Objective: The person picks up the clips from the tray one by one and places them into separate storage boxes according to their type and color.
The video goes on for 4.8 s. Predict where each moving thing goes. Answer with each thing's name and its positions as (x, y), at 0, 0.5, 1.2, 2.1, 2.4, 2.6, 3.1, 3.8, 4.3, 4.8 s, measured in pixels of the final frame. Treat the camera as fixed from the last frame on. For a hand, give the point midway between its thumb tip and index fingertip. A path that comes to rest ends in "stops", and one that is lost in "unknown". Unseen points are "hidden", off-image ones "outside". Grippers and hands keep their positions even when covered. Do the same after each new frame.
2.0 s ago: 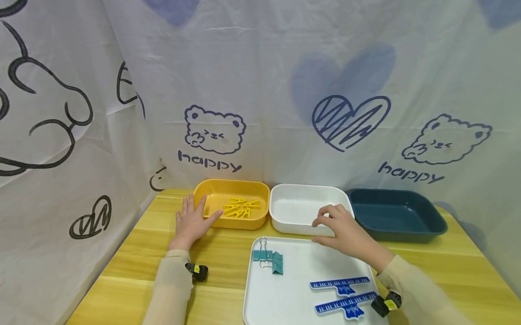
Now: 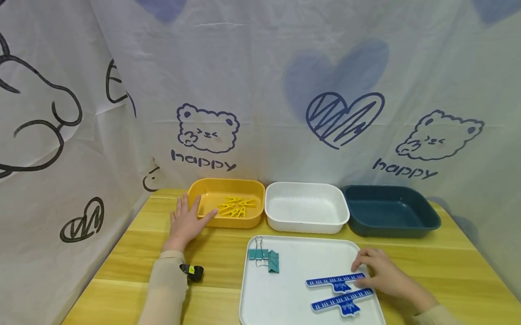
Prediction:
blue piano-pattern clip: (338, 282) (338, 282) (339, 279) (336, 259) (331, 250) (328, 241) (319, 224) (304, 209) (296, 208) (294, 211)
right hand: (346, 272) (347, 274) (349, 273) (349, 258) (344, 250) (341, 244) (332, 228) (317, 214) (309, 211) (306, 212)

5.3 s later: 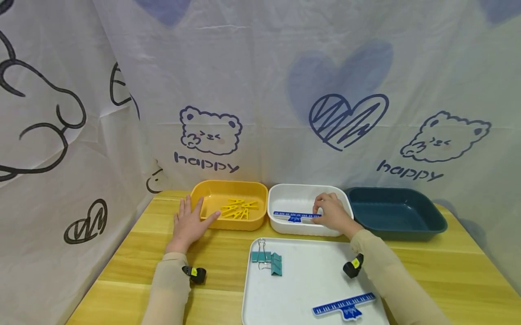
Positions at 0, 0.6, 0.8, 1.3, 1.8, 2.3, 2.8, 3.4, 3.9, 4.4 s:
right hand: (308, 216) (309, 218) (310, 219) (310, 220) (312, 215) (318, 212) (327, 220) (339, 242) (346, 263) (349, 279)

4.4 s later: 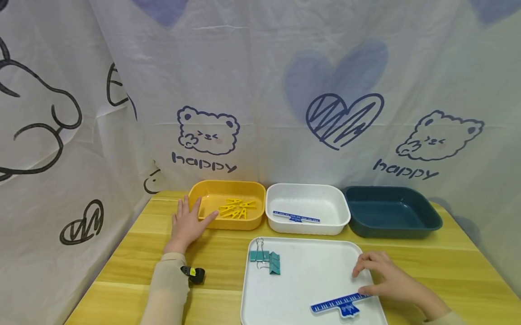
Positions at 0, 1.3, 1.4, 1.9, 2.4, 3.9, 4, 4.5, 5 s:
blue piano-pattern clip: (344, 303) (344, 303) (344, 303) (343, 298) (341, 290) (326, 253) (325, 250) (317, 234) (313, 220)
right hand: (347, 277) (350, 291) (350, 291) (349, 287) (349, 281) (338, 249) (336, 246) (329, 233) (324, 221)

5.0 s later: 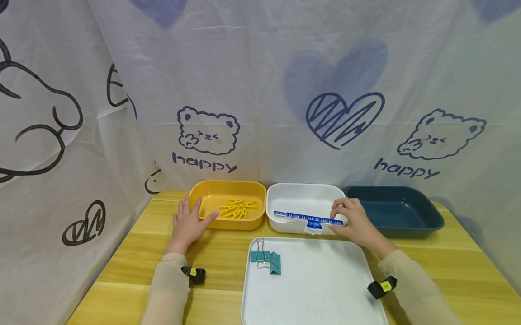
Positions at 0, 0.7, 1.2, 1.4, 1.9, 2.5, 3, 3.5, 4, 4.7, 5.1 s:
blue piano-pattern clip: (314, 220) (308, 208) (304, 206) (303, 206) (304, 205) stops
right hand: (325, 221) (318, 211) (314, 208) (313, 208) (313, 207) (315, 208) (317, 210) (316, 210) (314, 208) (313, 210) (309, 216)

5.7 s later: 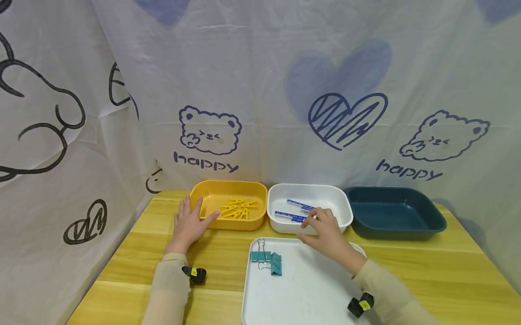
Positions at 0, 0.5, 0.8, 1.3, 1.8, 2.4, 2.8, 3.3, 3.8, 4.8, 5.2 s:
teal binder clip: (276, 264) (276, 264) (276, 264) (276, 264) (276, 265) (280, 260) (287, 255) (301, 248) (315, 241) (353, 220) (363, 210)
right hand: (296, 230) (281, 246) (276, 254) (273, 261) (273, 262) (277, 257) (284, 253) (297, 246) (311, 242) (347, 221) (357, 212)

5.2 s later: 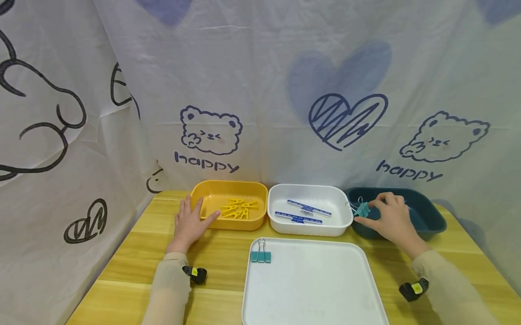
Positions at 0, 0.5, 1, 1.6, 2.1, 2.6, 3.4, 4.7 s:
right hand: (357, 212) (360, 204) (359, 205) (358, 213) (358, 214) (359, 214) (361, 201) (334, 201)

